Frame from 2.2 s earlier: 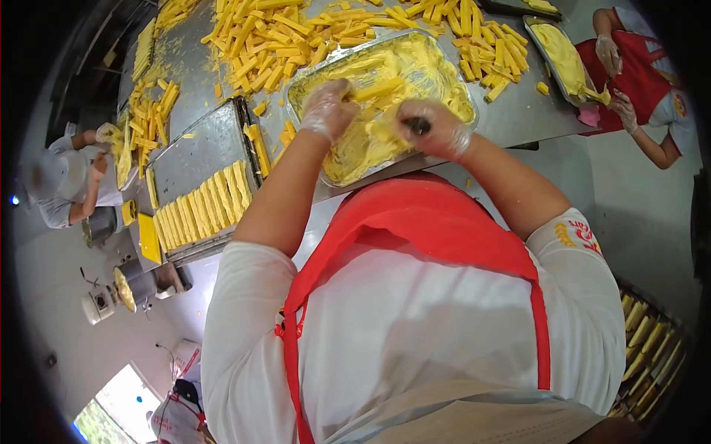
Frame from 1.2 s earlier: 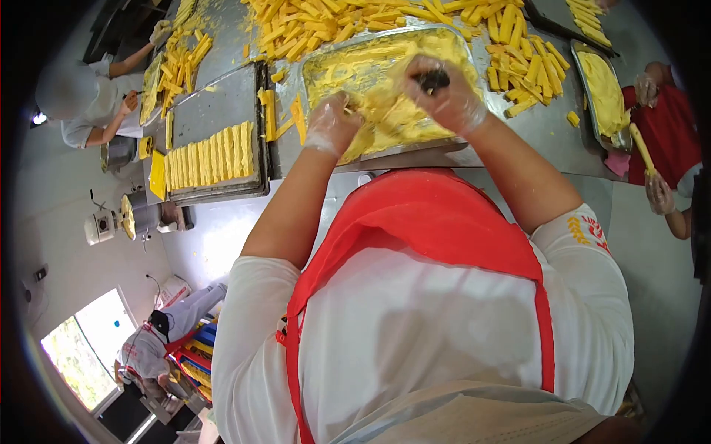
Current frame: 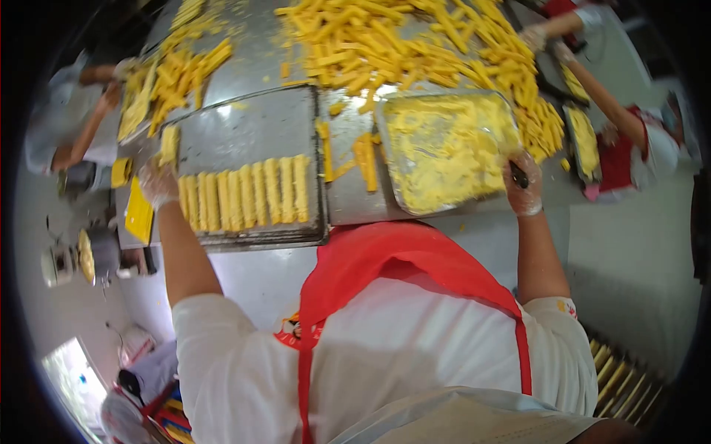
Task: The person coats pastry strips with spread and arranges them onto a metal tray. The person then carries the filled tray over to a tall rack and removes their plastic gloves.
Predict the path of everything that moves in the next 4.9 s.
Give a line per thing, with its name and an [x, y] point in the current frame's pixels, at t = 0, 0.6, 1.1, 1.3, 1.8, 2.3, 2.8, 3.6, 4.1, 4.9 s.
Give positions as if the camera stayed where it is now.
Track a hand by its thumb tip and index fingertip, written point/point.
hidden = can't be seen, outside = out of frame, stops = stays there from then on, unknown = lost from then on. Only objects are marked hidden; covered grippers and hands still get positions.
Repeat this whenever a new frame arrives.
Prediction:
black-handled spatula: [514, 170] [512, 202] [511, 202] [511, 202] [511, 202] [511, 202] [511, 202] [511, 202] [511, 202] hidden
bunch of yellow pastry strips: hidden hidden hidden hidden hidden hidden [376, 13] [330, 31] [388, 54] [402, 120]
left hand: [167, 163]/[158, 157] [172, 227]/[130, 222] [233, 345]/[214, 348] [264, 366]/[248, 368] [260, 369]/[251, 366] [283, 392]/[278, 392] [309, 415]/[305, 414] [312, 402]/[308, 401] [282, 380]/[279, 377] [295, 388]/[292, 385]
right hand: [507, 164]/[510, 160] [521, 219]/[518, 204] [547, 213]/[549, 203] [550, 208]/[550, 197] [514, 157]/[510, 139] [431, 48]/[422, 32] [385, 14]/[380, 5] [357, 23]/[339, 13] [406, 69]/[409, 37] [412, 36]/[409, 23]

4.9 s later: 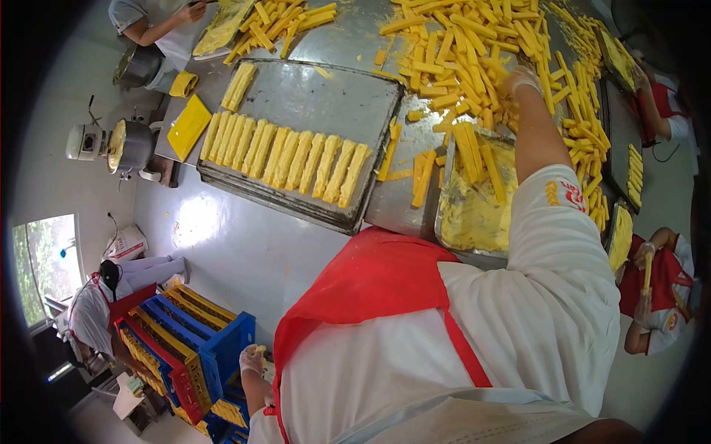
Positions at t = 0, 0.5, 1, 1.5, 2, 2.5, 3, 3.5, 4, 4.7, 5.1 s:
bunch of yellow pastry strips: hidden [456, 30] [450, 39] [393, 29] [377, 35] [423, 51] [497, 160] [493, 171] stops
bunch of yellow pastry strips: hidden hidden hidden hidden hidden hidden hidden hidden hidden [465, 1] [487, 27]
left hand: [260, 349]/[259, 346] [268, 363]/[263, 360] [262, 346]/[260, 340] [266, 344]/[264, 340] [280, 359]/[277, 355] [272, 356]/[269, 353] [248, 306]/[247, 304] [257, 333]/[254, 326] [264, 365]/[261, 363] [262, 365]/[260, 361] [261, 346]/[260, 342]
right hand: [510, 77]/[511, 64] [474, 49]/[468, 36] [472, 49]/[472, 34] [396, 43]/[404, 33] [387, 45]/[390, 35] [430, 36]/[436, 17] [508, 157]/[516, 137] [512, 68]/[509, 58] [493, 56]/[491, 46] [472, 16]/outside [492, 48]/[489, 40]

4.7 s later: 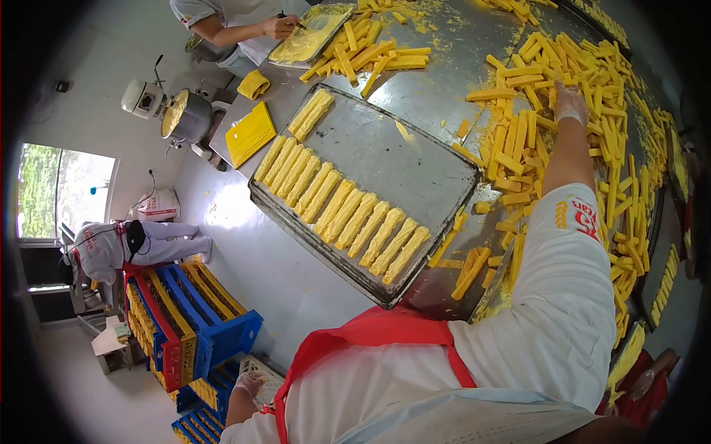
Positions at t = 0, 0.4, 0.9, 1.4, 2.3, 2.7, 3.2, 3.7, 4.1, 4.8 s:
bunch of yellow pastry strips: [561, 84] [575, 119] [576, 226] [557, 248] [554, 274] stops
left hand: [260, 380]/[259, 376] [264, 364]/[264, 359] [269, 332]/[270, 329] [269, 355]/[269, 349] [278, 380]/[275, 374] [299, 386]/[299, 380] [301, 388]/[300, 382] [293, 373]/[291, 367] [269, 371]/[269, 365] [259, 360]/[259, 357]
right hand: [567, 109]/[561, 84] [576, 149]/[574, 138] [592, 235]/[591, 227] [548, 272]/[558, 257] [522, 405]/[524, 400] [559, 435]/[559, 434] outside [512, 421]/[513, 419] [472, 432]/[477, 431] outside

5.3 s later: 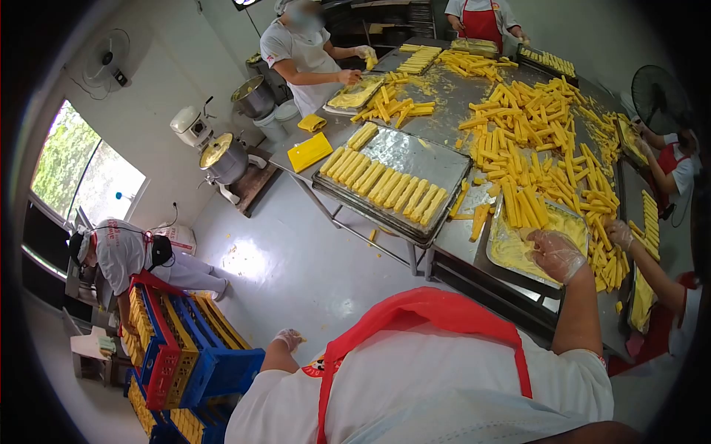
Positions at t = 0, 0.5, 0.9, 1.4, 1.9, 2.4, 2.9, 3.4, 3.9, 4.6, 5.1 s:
black-handled spatula: [561, 300] [561, 300] [561, 300] [561, 300] [561, 300] [561, 300] [561, 300] [561, 300] [561, 300] [552, 299] [573, 271]
left hand: [296, 347]/[300, 342] [284, 315]/[286, 312] [361, 171]/[359, 157] [405, 190]/[412, 175] [346, 142]/[362, 127] [312, 141]/[335, 136] [331, 141]/[353, 138] [371, 150]/[392, 148] [456, 178]/[471, 180] [498, 185]/[507, 189] [477, 193]/[485, 197]
right hand: [534, 255]/[533, 239] [560, 241]/[556, 224] [547, 238]/[547, 221] [556, 233]/[554, 216] [521, 207]/[518, 193] [505, 201]/[500, 186] [518, 214]/[515, 200] [555, 235]/[552, 222] [595, 289]/[596, 276] [552, 302]/[557, 283] [575, 267]/[580, 263]

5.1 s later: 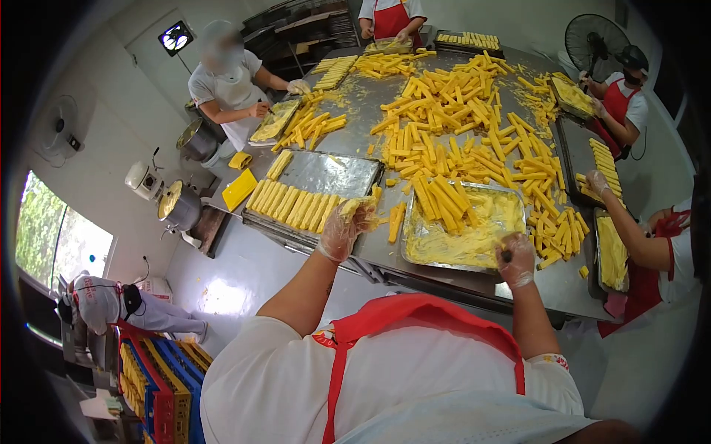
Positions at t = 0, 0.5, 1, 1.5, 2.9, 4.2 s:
black-handled spatula: [504, 252] [521, 246] [516, 240] [494, 209] [512, 217] [507, 229]
yellow pastry strip: hidden hidden [453, 186] [453, 183] [461, 240] [290, 166]
left hand: [351, 202]/[368, 202] [364, 203]/[377, 204] [423, 193]/[426, 175] [431, 177]/[444, 167] [442, 246]/[451, 237] [352, 159]/[353, 147]
right hand: [499, 249]/[504, 243] [515, 243]/[519, 245] [507, 237]/[515, 242] [489, 212]/[495, 205] [500, 217]/[507, 221] [500, 227]/[503, 229]

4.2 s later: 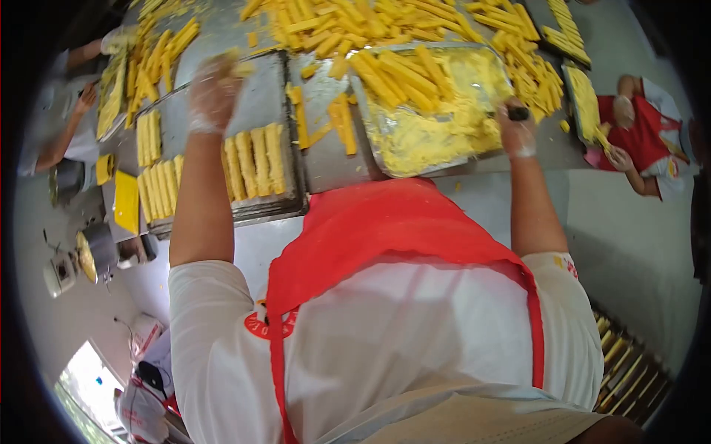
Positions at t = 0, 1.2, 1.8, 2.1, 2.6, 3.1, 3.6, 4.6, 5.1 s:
black-handled spatula: [513, 111] [521, 120] [518, 132] [519, 123] [514, 117] [511, 119] [473, 127] [528, 126] [522, 112]
yellow pastry strip: hidden [433, 119] [445, 128] [451, 139] [444, 122] [155, 124] [165, 131] stops
yellow pastry strip: hidden [382, 102] [382, 102] [382, 102] [382, 102] [382, 102] [382, 102] [437, 121] [455, 115]
left hand: [241, 74]/[234, 55] [417, 135]/[419, 119] [445, 134]/[439, 114] [441, 142]/[450, 132] [436, 137]/[426, 125] [157, 136]/[150, 138] [360, 111]/[362, 84] [437, 130]/[433, 117] [446, 129]/[442, 117]
right hand: [500, 105]/[502, 107] [515, 119]/[517, 114] [517, 131]/[514, 126] [517, 115]/[515, 112] [502, 112]/[506, 114] [497, 108]/[505, 115] [462, 125]/[469, 125] [523, 126]/[522, 124] [514, 106]/[513, 105]

